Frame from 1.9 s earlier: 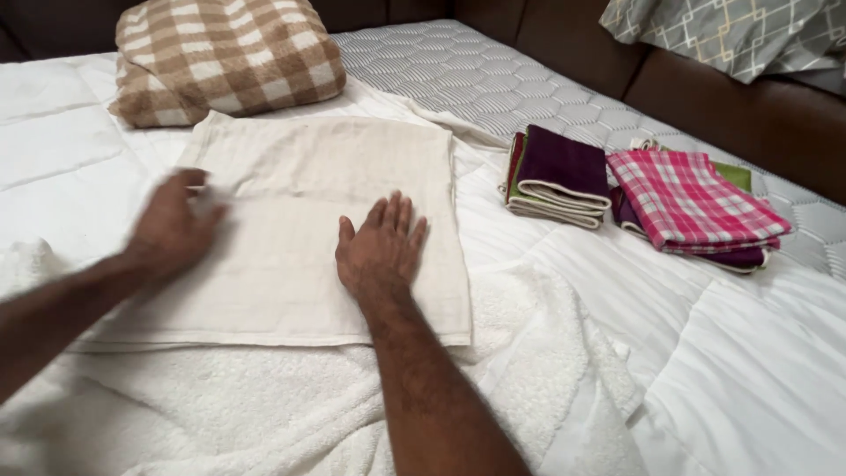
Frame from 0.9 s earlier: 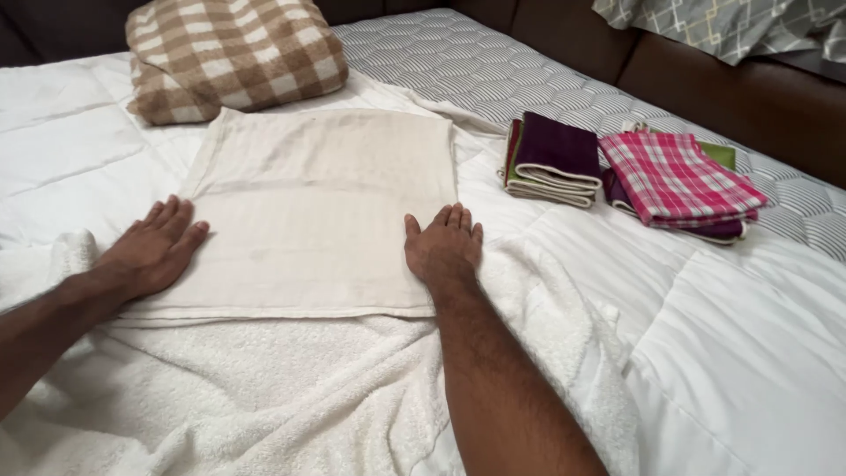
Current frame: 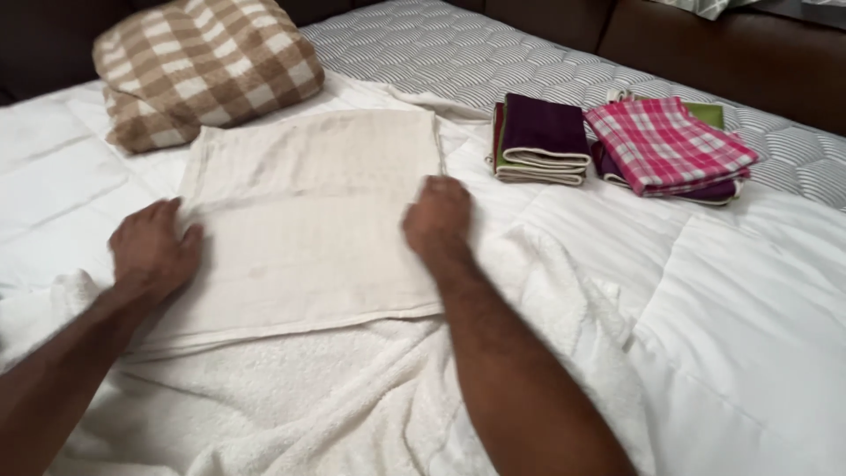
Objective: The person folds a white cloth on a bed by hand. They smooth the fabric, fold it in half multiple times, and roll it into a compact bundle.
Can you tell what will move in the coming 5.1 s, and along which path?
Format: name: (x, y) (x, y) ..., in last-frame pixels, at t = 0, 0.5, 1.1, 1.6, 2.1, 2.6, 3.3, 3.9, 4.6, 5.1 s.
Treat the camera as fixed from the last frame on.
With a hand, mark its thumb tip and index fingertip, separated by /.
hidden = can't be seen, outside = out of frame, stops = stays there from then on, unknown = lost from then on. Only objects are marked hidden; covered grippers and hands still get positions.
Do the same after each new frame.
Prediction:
cream white cloth: (307, 225) (307, 225) (295, 196) (286, 200) (290, 225) (298, 246) (295, 239) stops
left hand: (204, 231)/(181, 205) (238, 218)/(223, 195) (170, 196)/(159, 194) (117, 213)/(116, 210) (107, 283)/(99, 273) (110, 335)/(95, 316) (266, 291)/(259, 250) (203, 277)/(189, 247) (266, 277)/(267, 236) (200, 258)/(190, 233)
right hand: (410, 206)/(432, 181) (396, 200)/(423, 181) (427, 181)/(450, 183) (440, 187)/(451, 179) (465, 257)/(470, 243) (476, 301)/(485, 281) (309, 284)/(335, 246) (380, 251)/(425, 223) (331, 251)/(361, 218) (357, 242)/(402, 214)

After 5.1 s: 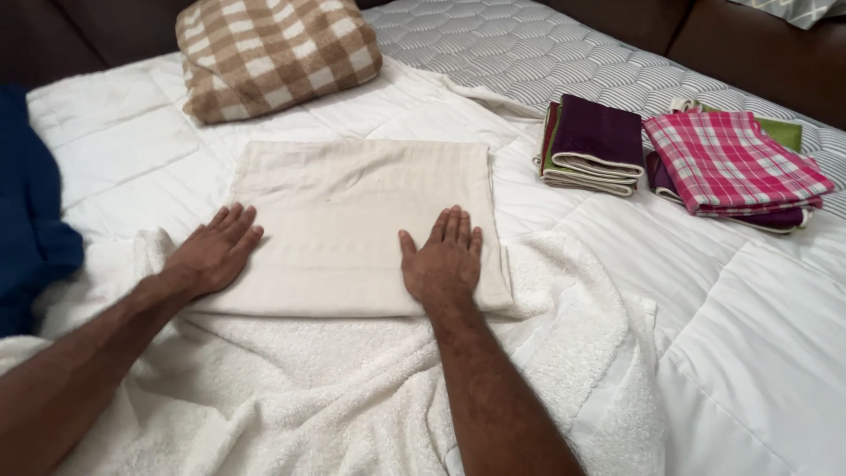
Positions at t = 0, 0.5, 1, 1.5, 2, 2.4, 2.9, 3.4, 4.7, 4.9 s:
left hand: (257, 234)/(249, 209) (281, 222)/(267, 199) (295, 246)/(294, 216) (257, 231)/(227, 207) (314, 245)/(317, 209) (288, 229)/(278, 202) (311, 227)/(307, 195) (322, 215)/(323, 187) (328, 202)/(322, 172) (310, 200)/(299, 172)
right hand: (402, 234)/(448, 211) (412, 221)/(463, 194) (366, 240)/(399, 213) (404, 228)/(447, 205) (358, 241)/(384, 205) (397, 220)/(428, 192) (390, 215)/(418, 188) (367, 223)/(395, 194) (398, 197)/(426, 168) (411, 195)/(444, 170)

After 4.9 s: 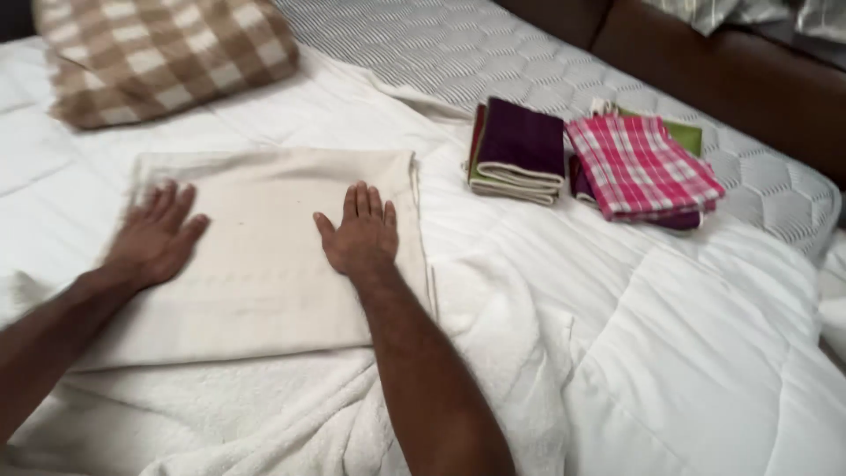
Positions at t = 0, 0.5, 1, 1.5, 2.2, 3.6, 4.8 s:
left hand: (205, 226)/(192, 192) (184, 227)/(146, 192) (242, 208)/(249, 177) (210, 189)/(200, 157) (159, 219)/(126, 187) (89, 331)/(63, 292) (166, 249)/(145, 220)
right hand: (319, 220)/(356, 189) (334, 214)/(378, 187) (262, 208)/(280, 176) (325, 183)/(359, 158) (376, 197)/(411, 175) (396, 269)/(417, 264) (368, 245)/(384, 227)

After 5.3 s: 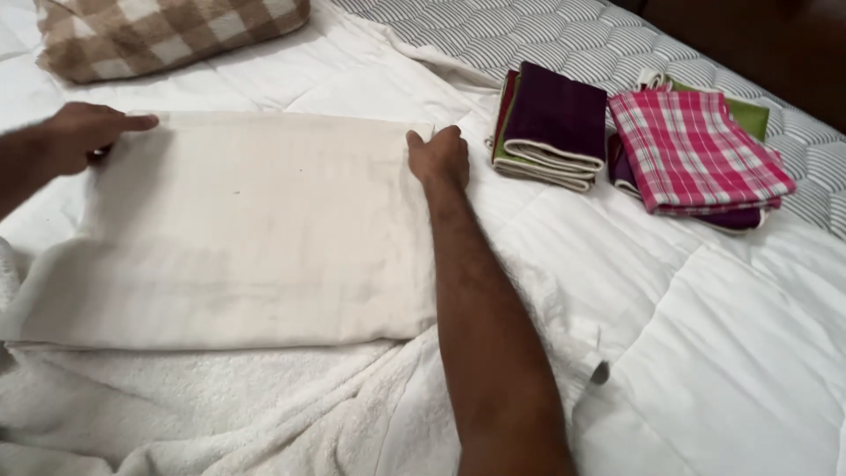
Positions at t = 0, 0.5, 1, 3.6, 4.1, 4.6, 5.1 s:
cream white cloth: (258, 227) (249, 170) (263, 247) (265, 216) (266, 218) (264, 219) (259, 210)
right hand: (413, 138)/(441, 137) (448, 9)/(458, 9) (447, 232)/(439, 223) (407, 203)/(446, 206) (425, 208)/(439, 208) (427, 178)/(451, 185) (431, 125)/(443, 121)

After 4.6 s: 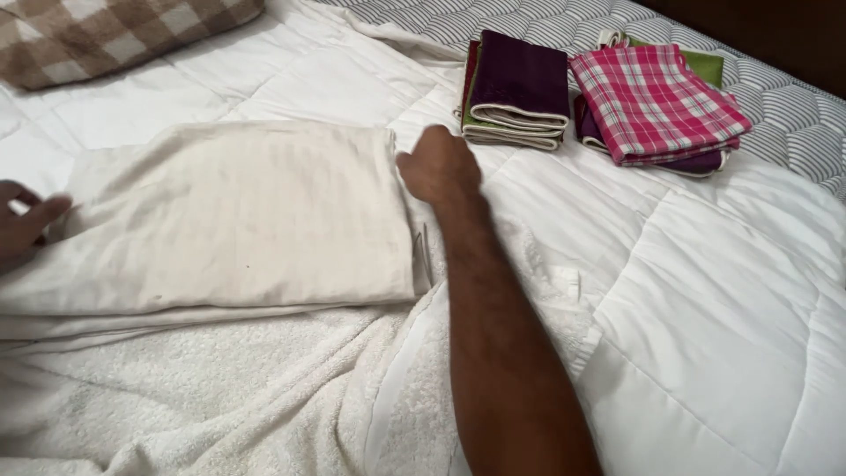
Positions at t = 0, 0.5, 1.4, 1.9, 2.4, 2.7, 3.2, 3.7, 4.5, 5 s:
cream white cloth: (235, 222) (229, 213) (223, 207) (223, 207) (200, 246) (189, 258) (176, 272) (136, 301) stops
left hand: (69, 196)/(45, 212) (81, 129)/(74, 139) (145, 215)/(155, 172) (96, 273)/(68, 235) (109, 312)/(115, 264) (60, 333)/(81, 279) (32, 318)/(85, 279) (116, 290)/(126, 240) (114, 296)/(75, 285) (104, 301)/(110, 249)
right hand: (395, 165)/(420, 170) (396, 114)/(408, 109) (265, 209)/(309, 168) (352, 218)/(380, 181) (300, 296)/(318, 246) (334, 298)/(320, 256) (355, 295)/(324, 264) (237, 259)/(289, 252) (261, 256)/(319, 215) (281, 242)/(330, 201)

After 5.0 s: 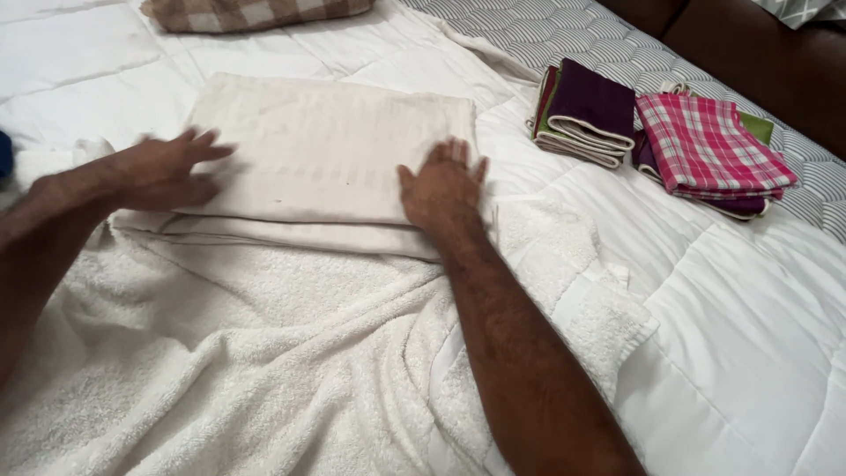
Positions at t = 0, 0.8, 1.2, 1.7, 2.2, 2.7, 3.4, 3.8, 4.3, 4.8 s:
left hand: (224, 191)/(232, 149) (248, 173)/(235, 143) (230, 166)/(191, 138) (296, 150)/(302, 119) (244, 158)/(232, 126) (230, 174)/(216, 132) (227, 177)/(211, 140) (271, 204)/(275, 165) (261, 252)/(261, 170) (183, 225)/(215, 181)
right hand: (396, 170)/(441, 146) (373, 172)/(415, 150) (420, 159)/(468, 147) (361, 163)/(383, 136) (389, 163)/(426, 142) (394, 175)/(437, 151) (401, 186)/(446, 161) (344, 194)/(364, 169) (367, 229)/(393, 192) (413, 238)/(402, 191)

